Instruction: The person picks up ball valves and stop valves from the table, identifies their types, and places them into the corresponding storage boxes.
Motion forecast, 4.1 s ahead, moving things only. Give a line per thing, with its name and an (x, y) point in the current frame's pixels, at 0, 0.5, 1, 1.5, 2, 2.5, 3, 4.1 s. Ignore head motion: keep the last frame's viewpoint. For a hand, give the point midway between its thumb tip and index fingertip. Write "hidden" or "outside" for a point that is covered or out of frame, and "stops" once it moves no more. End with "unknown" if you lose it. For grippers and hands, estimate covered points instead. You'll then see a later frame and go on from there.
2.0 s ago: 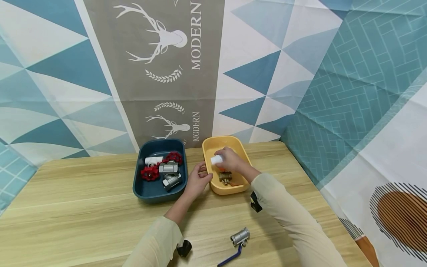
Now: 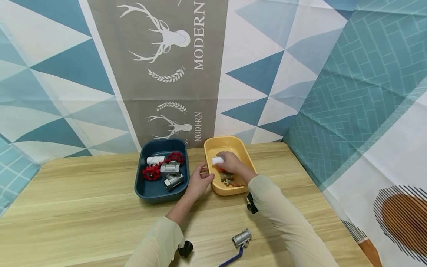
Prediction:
right hand: (212, 160) (215, 160) (220, 164) (222, 169) (225, 179) (224, 186) (223, 193) (222, 226)

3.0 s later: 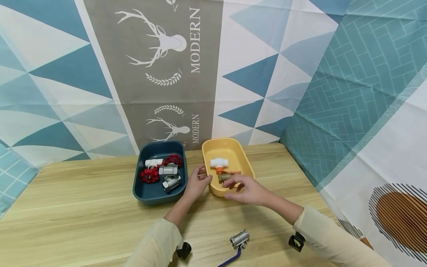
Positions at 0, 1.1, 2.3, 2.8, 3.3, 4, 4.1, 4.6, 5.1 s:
right hand: (220, 194) (220, 226) (226, 240) (227, 247) (229, 250) (231, 254) (231, 254) (231, 251) (231, 249)

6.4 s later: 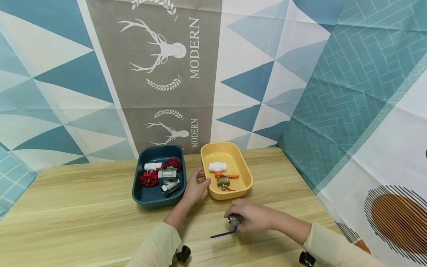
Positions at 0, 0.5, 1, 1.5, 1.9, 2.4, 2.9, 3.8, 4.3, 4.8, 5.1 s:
steel ball valve with blue lever: (236, 220) (239, 204) (240, 194) (241, 186) (241, 182) (239, 179) (238, 176) (235, 170) (233, 168) (232, 166) (231, 164)
right hand: (227, 226) (229, 209) (230, 198) (232, 189) (232, 186) (231, 182) (229, 179) (227, 172) (225, 171) (224, 168) (225, 166)

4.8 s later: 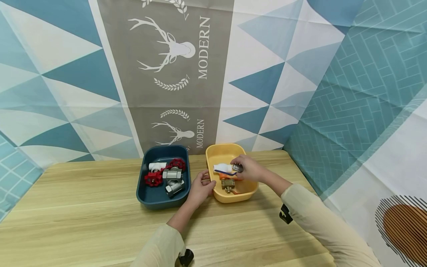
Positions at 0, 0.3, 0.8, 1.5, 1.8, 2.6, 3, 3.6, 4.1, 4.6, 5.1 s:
steel ball valve with blue lever: (238, 169) (237, 167) (236, 165) (235, 163) (234, 162) (233, 161) (232, 160) (231, 160) stops
right hand: (230, 171) (231, 168) (229, 166) (229, 164) (228, 163) (228, 161) (226, 160) (225, 160) stops

